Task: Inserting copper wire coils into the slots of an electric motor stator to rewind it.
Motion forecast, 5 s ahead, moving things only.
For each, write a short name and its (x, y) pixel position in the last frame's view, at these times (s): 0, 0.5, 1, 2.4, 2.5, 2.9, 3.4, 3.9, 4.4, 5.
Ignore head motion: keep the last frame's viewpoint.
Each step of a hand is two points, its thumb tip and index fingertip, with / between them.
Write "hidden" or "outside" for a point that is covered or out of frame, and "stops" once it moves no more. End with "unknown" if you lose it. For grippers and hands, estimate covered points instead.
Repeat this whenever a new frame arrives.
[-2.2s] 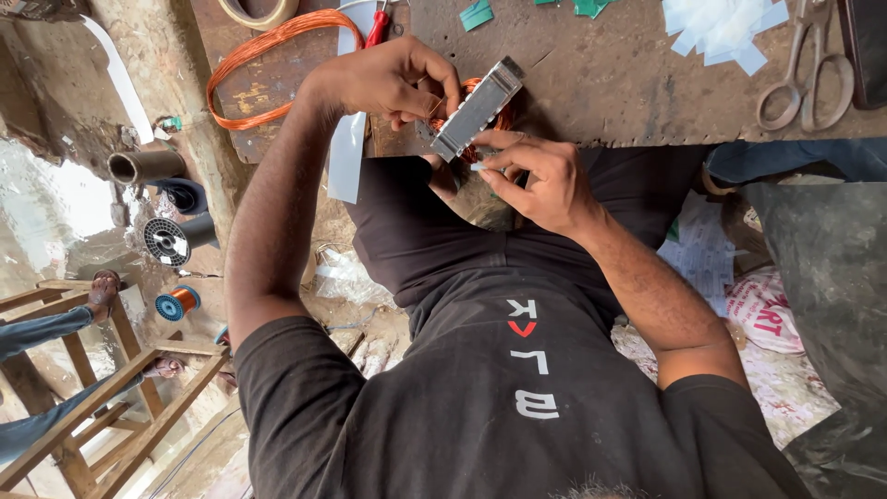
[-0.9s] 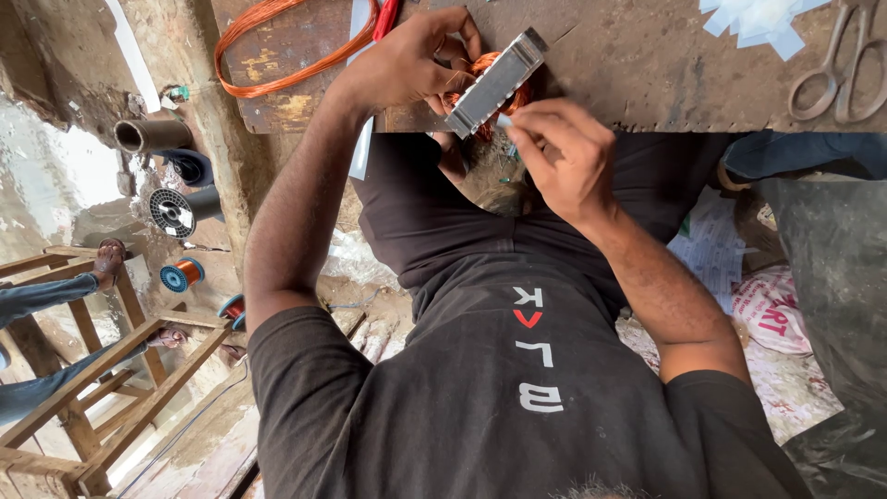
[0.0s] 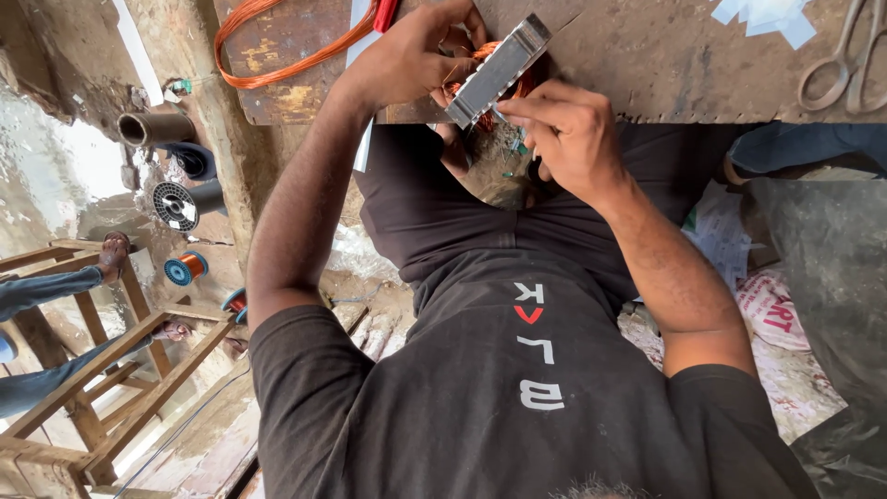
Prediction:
left hand: (479, 62)/(484, 45) (484, 61)/(485, 42) (480, 73)/(494, 47) (471, 81)/outside (476, 86)/outside (466, 75)/outside (469, 65)/outside (469, 56)/outside (472, 45)/outside (463, 47)/outside
right hand: (517, 115)/(504, 106) (499, 116)/(504, 102) (505, 113)/(502, 103) (503, 71)/(522, 37) (508, 69)/(520, 43) (518, 55)/(526, 38) (518, 64)/(522, 46) (527, 72)/(526, 52) (516, 73)/(521, 39) (527, 55)/(524, 48)

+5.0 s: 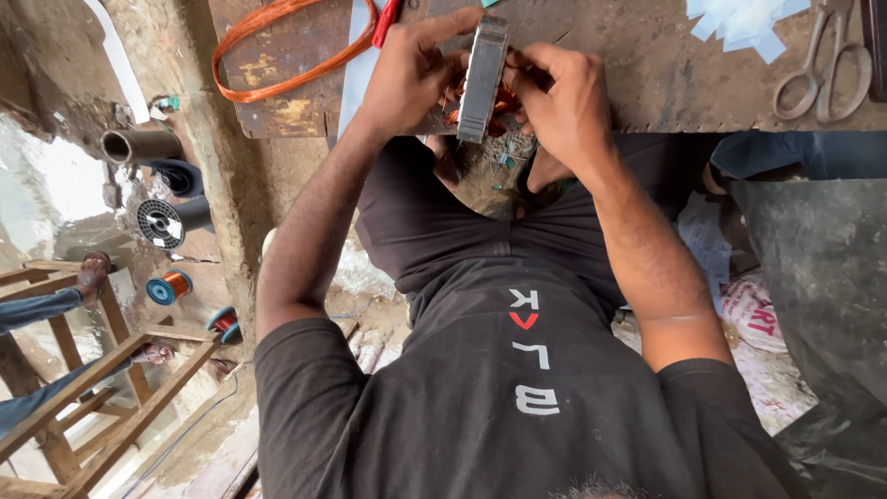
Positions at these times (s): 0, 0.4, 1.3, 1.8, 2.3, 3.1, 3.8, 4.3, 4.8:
left hand: (453, 62)/(482, 10) (474, 88)/(494, 1) (476, 57)/(482, 51) (480, 60)/(483, 83) (490, 51)/(487, 84) (489, 47)/(492, 72) (479, 86)/(486, 80) (480, 83)/(471, 54) (473, 82)/(483, 49)
right hand: (514, 69)/(511, 63) (513, 107)/(525, 14) (514, 84)/(538, 53) (509, 80)/(520, 74) (515, 87)/(519, 86) (535, 125)/(517, 101) (522, 85)/(516, 69) (517, 88)/(521, 75) (522, 77)/(524, 70)

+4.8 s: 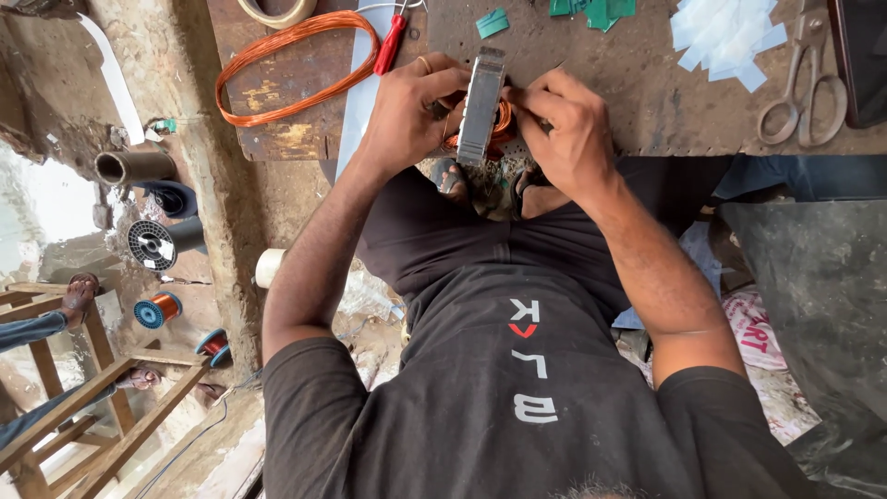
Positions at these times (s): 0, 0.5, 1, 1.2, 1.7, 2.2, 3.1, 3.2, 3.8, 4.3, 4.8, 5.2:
left hand: (470, 106)/(479, 77) (467, 95)/(477, 82) (465, 77)/(463, 57) (473, 78)/(483, 30) (467, 83)/(482, 44) (463, 89)/(472, 86) (479, 108)/(484, 84) (479, 108)/(484, 79) (474, 100)/(483, 78) (460, 95)/(478, 76) (465, 84)/(468, 76) (475, 92)/(482, 36)
right hand: (516, 102)/(518, 96) (502, 110)/(507, 88) (503, 106)/(515, 81) (508, 106)/(515, 86) (505, 100)/(511, 93) (533, 121)/(525, 97) (509, 108)/(511, 95) (512, 108)/(515, 95) (514, 95)/(516, 88) (506, 105)/(512, 86) stops

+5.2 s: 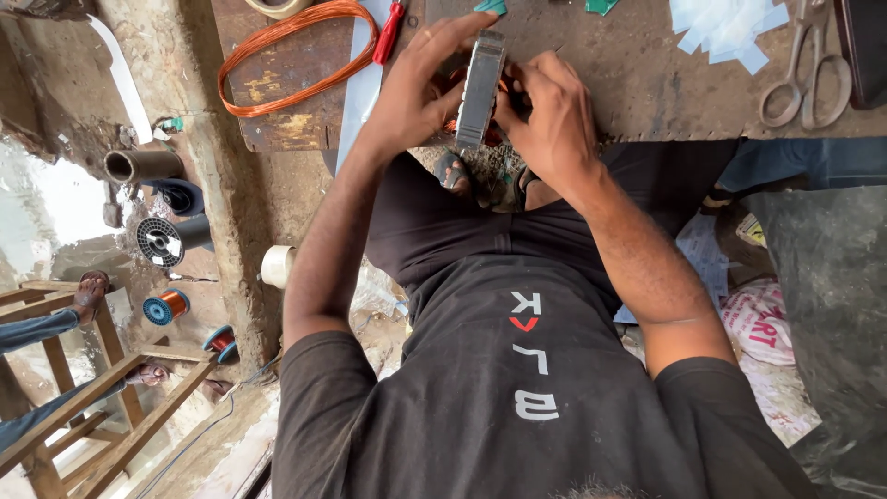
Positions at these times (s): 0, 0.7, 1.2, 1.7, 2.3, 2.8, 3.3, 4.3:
small white insulation paper piece: hidden hidden (603, 67) (572, 133) (551, 106) (534, 86) (516, 80) hidden
left hand: (471, 76)/(478, 17) (481, 80)/(490, 28) (493, 76)/(483, 10) (510, 135)/(502, 105) (548, 146)/(550, 137) (438, 33)/(437, 22) (485, 75)/(495, 24) (484, 75)/(490, 26)
right hand: (499, 95)/(511, 66) (530, 86)/(534, 79) (566, 128)/(604, 81) (583, 138)/(584, 124) (560, 145)/(574, 132) (549, 90)/(551, 82) (521, 93)/(527, 83) (517, 84)/(523, 80)

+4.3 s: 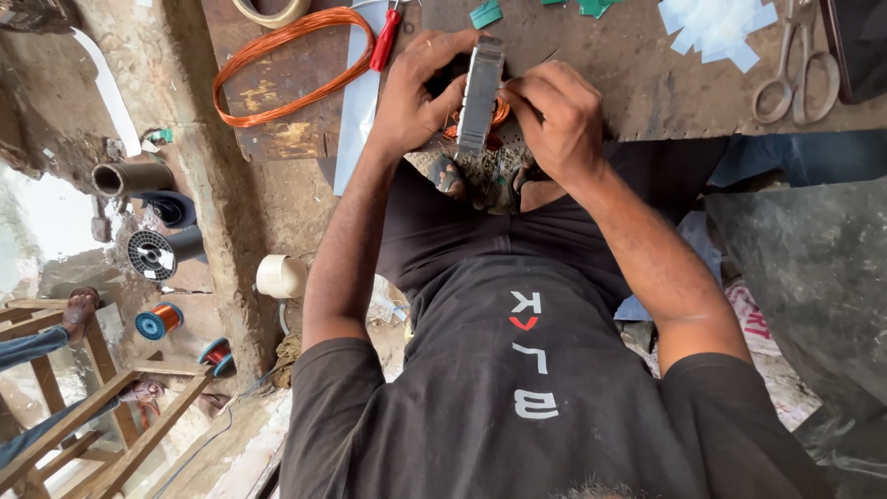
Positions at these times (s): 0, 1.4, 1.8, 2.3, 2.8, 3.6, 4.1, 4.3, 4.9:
metal motor stator with copper coils: (480, 94) (479, 90) (463, 96) (477, 61) (471, 74) (464, 95) (492, 72) (498, 68) (513, 57)
left hand: (470, 82)/(475, 35) (460, 73)/(472, 29) (494, 127)/(444, 66) (473, 25)/(465, 22) unknown
right hand: (503, 90)/(509, 86) (504, 81)/(508, 67) (489, 147)/(488, 123) (452, 133)/(463, 118) (473, 126)/(473, 109) (475, 158)/(475, 136) (488, 125)/(477, 118) (490, 132)/(477, 124) (467, 131)/(487, 103)

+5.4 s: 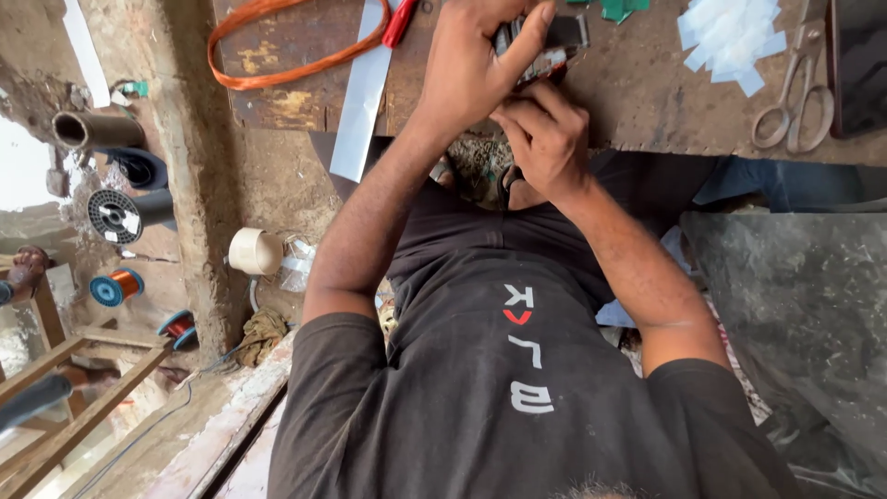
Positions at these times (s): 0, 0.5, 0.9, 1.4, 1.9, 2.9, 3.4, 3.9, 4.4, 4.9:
metal motor stator with copper coils: (543, 42) (539, 43) (543, 41) (522, 54) (517, 75) (522, 74) (521, 74) (521, 92) (515, 82) (517, 77)
left hand: (549, 8)/(536, 18) (538, 3)/(526, 22) (543, 15)/(537, 1) (499, 71)/(486, 12) (510, 140)/(495, 103) (475, 93)/(467, 10) (499, 146)/(489, 92) (505, 118)/(496, 102) (487, 48)/(495, 79) (493, 51)/(492, 84)
right hand: (497, 109)/(501, 103) (534, 117)/(531, 105) (535, 132)/(533, 108) (516, 122)/(536, 96) (514, 134)/(533, 117) (583, 80)/(580, 6) (548, 128)/(551, 104) (552, 96)/(542, 90) (541, 93)/(543, 51) (540, 103)/(549, 46)

